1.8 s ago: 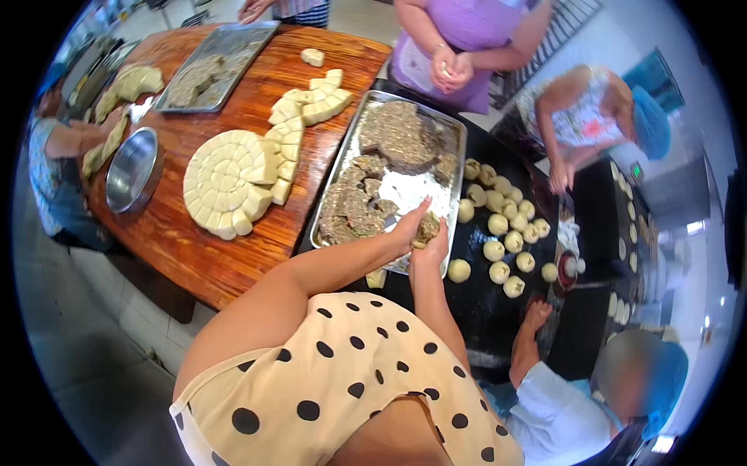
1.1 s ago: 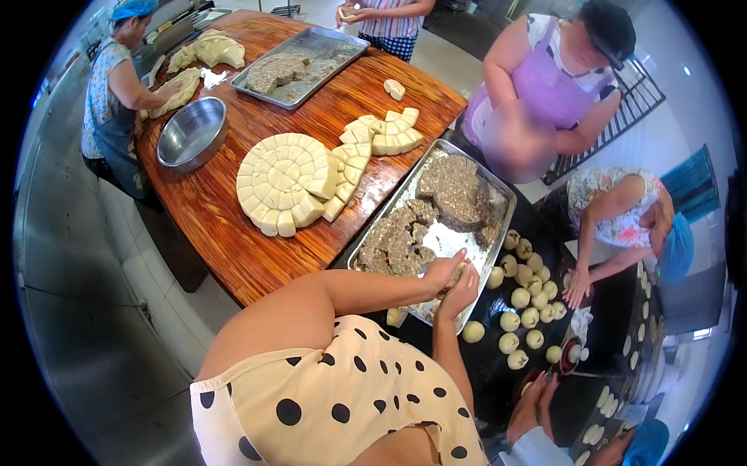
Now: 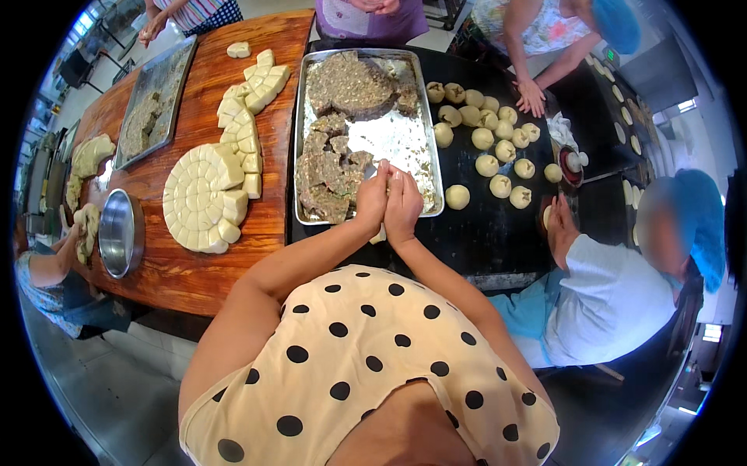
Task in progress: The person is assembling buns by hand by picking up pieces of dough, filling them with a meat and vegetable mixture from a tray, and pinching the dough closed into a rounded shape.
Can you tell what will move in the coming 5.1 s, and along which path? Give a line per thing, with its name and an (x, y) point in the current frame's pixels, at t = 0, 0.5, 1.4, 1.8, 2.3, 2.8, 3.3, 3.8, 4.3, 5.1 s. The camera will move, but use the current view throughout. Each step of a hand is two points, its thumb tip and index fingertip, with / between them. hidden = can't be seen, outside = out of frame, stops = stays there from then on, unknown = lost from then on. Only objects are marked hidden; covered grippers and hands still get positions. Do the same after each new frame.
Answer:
filled dough bun: (403, 178) (412, 187) (428, 190) (433, 187) (422, 178) (433, 201) (437, 211) (450, 219) (441, 215) (419, 219)
left hand: (384, 160)/(397, 181) (408, 157)/(420, 165) (423, 168)/(433, 171) (433, 136)/(449, 161) (419, 154)/(424, 164) (443, 195)/(441, 186) (447, 203)/(448, 190) (451, 200)/(457, 203) (439, 164)/(448, 165) (415, 170)/(441, 183)
right hand: (398, 172)/(391, 165) (433, 172)/(426, 154) (435, 175)/(433, 164) (469, 164)/(437, 158) (413, 179)/(428, 151) (412, 219)/(438, 166) (415, 221)/(442, 181) (433, 219)/(451, 191) (423, 214)/(445, 184) (412, 216)/(427, 209)

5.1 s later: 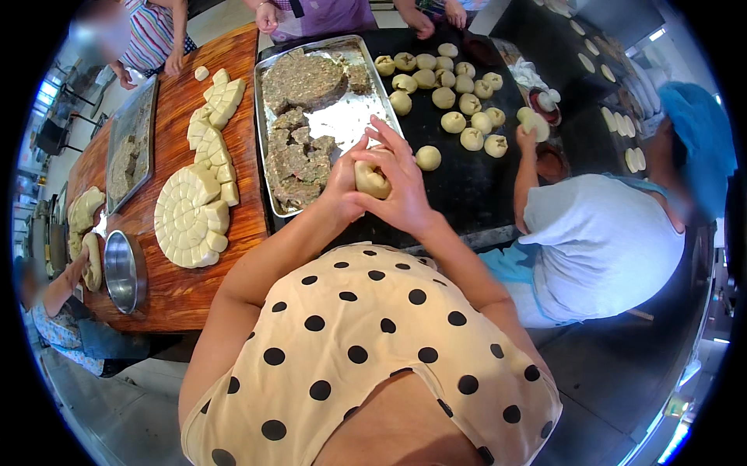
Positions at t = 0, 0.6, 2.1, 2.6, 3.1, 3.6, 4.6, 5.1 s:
filled dough bun: (372, 178) (378, 178) (382, 190) (386, 206) (399, 206) (435, 145) (416, 135) (416, 135)
pale dough piece: (351, 208) (351, 208) (351, 208) (351, 208) (351, 208) (351, 208) (353, 213) (414, 227)
left hand: (360, 135)/(390, 141) (361, 137)/(390, 152) (379, 150)/(397, 162) (370, 174)/(386, 174) (385, 176)/(400, 184) (377, 174)/(390, 182) (350, 222)/(346, 218) (407, 236)/(407, 224)
right hand: (360, 175)/(371, 165) (365, 173)/(371, 156) (361, 198)/(376, 146) (377, 185)/(375, 178) (393, 189)/(394, 185) (452, 127)/(438, 130) (354, 224)/(361, 219) (413, 231)/(425, 243)

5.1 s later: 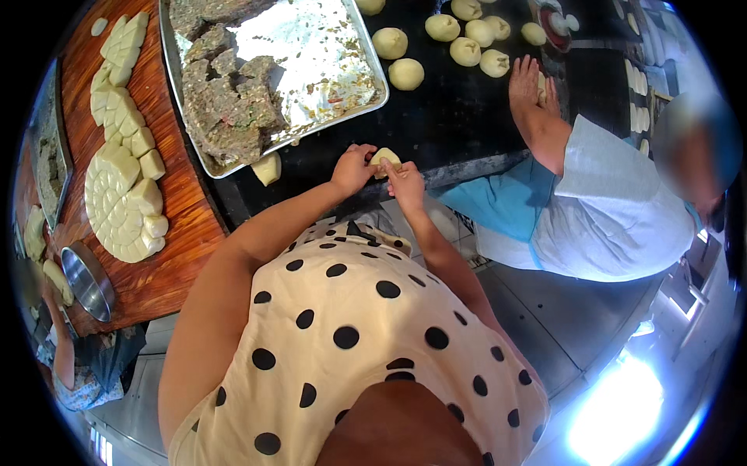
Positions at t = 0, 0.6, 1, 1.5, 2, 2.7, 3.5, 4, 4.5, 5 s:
pale dough piece: (384, 161) (371, 158) (361, 156) (367, 153) (386, 151) (369, 152) (364, 159) (281, 182) (259, 176) (281, 122)
lump of meat filling: (258, 68) (258, 68) (258, 68) (258, 68) (258, 68) (258, 68) (258, 68) (258, 68) (273, 59) (285, 112)
left hand: (376, 167)/(374, 150) (352, 155)/(359, 155) (338, 168)/(345, 168) (321, 188)/(329, 191) (301, 198)/(309, 199) (299, 159)/(302, 150) (322, 161)/(326, 156) (269, 162)/(289, 155) (246, 165)/(268, 152) (265, 95)/(281, 88)
right hand: (382, 161)/(396, 172) (356, 132)/(386, 110) (358, 121)/(384, 101) (380, 111)/(409, 94) (350, 127)/(381, 107) (377, 151)/(392, 131) (375, 163)/(383, 155) (299, 80)/(285, 50) (283, 75)/(282, 47) (292, 129)/(300, 73)

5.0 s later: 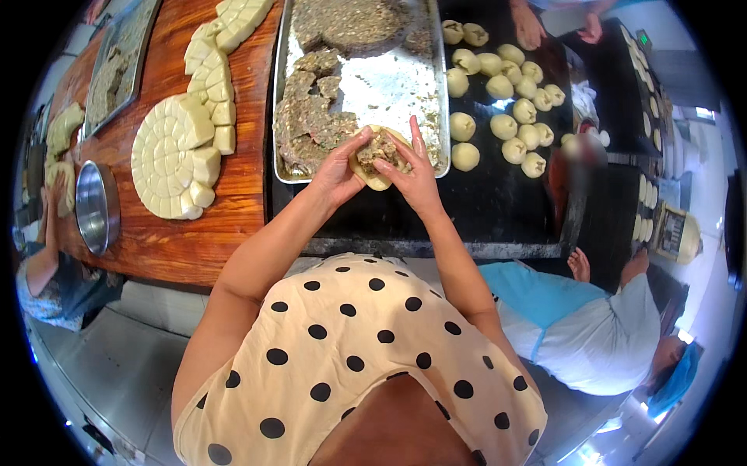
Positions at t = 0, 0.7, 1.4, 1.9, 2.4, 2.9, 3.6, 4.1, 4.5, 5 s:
pale dough piece: (379, 160) (399, 150) (405, 152) (382, 152) (393, 146) (383, 135) (399, 130) (398, 144) (401, 137) (404, 148)
lump of meat filling: (381, 153) (402, 151) (410, 151) (387, 152) (398, 146) (386, 135) (400, 129) (404, 131) (406, 133) (413, 142)
left hand: (365, 131)/(376, 131) (403, 128)/(404, 117) (400, 109)/(421, 136) (386, 104)/(395, 123) (394, 106)/(408, 111) (376, 92)/(398, 103) (394, 94)/(414, 106) (405, 97)/(414, 120) (392, 97)/(420, 107) (423, 95)/(428, 117)
right hand: (375, 168)/(396, 126) (423, 125)/(412, 114) (439, 124)/(411, 119) (400, 116)/(406, 107) (418, 117)/(416, 109) (414, 105)/(416, 86) (430, 100)/(413, 95) (420, 111)/(405, 104) (430, 109)/(414, 105) (448, 117)/(408, 113)

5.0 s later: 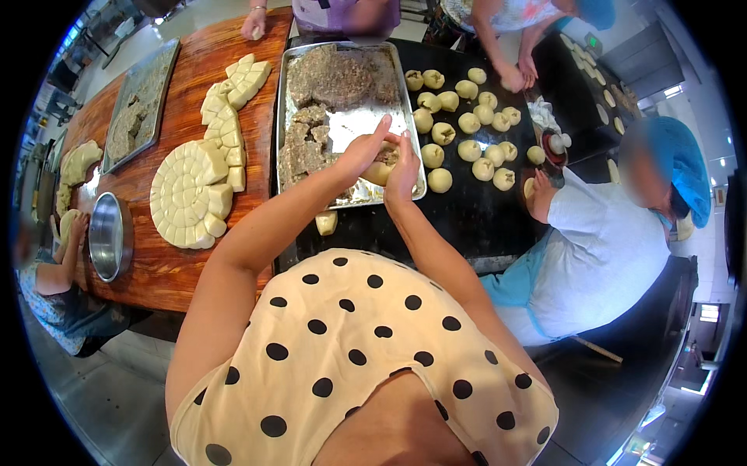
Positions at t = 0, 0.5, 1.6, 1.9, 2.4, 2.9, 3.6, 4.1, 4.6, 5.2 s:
pale dough piece: (382, 164) (386, 163) (411, 172) (411, 180) (411, 185) (410, 194) (399, 186) (414, 189) (387, 192) (398, 193)
lump of meat filling: (386, 155) (387, 160) (408, 173) (409, 183) (410, 185) hidden hidden hidden hidden hidden
left hand: (388, 119)/(398, 140) (389, 131)/(394, 141) (412, 155)/(423, 155) (421, 173)/(427, 165) (419, 175)/(425, 166) (409, 156)/(419, 156) (385, 146)/(407, 151) (403, 166)/(407, 163) (384, 136)/(406, 156) (394, 157)/(413, 168)
right hand: (410, 134)/(382, 138) (404, 144)/(397, 131) (383, 186)/(426, 139) (385, 200)/(423, 147) (386, 198)/(417, 153) (422, 168)/(417, 145) (383, 175)/(393, 167) (399, 174)/(401, 171) (375, 182)/(388, 152) (399, 184)/(427, 152)

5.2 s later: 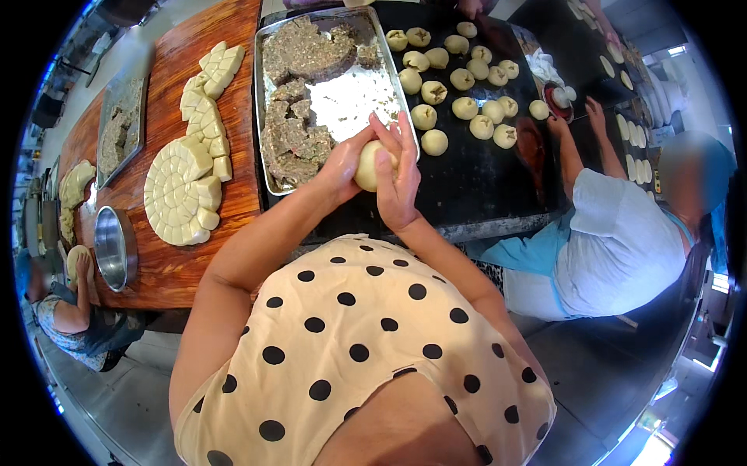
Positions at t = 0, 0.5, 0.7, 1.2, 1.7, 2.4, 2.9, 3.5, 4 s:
pale dough piece: (373, 167) (398, 191) (404, 198) (448, 140) (498, 82) (482, 86) stops
pale dough piece: hidden (318, 197) (318, 197) (318, 197) (317, 200) (316, 204) (419, 215) stops
left hand: (372, 124)/(397, 134) (391, 164)/(405, 167) (390, 172)/(399, 172) (417, 136)/(426, 147) (333, 181)/(342, 188) (329, 205)/(304, 200) (417, 220)/(415, 205) (400, 215)/(406, 210) (364, 209)/(370, 210)
right hand: (375, 155)/(404, 115) (389, 177)/(391, 167) (399, 177)/(397, 170) (456, 131)/(444, 128) (505, 71)/(506, 71) (416, 183)/(412, 179) (438, 209)/(436, 203) (414, 187)/(435, 176) (417, 184)/(436, 168)

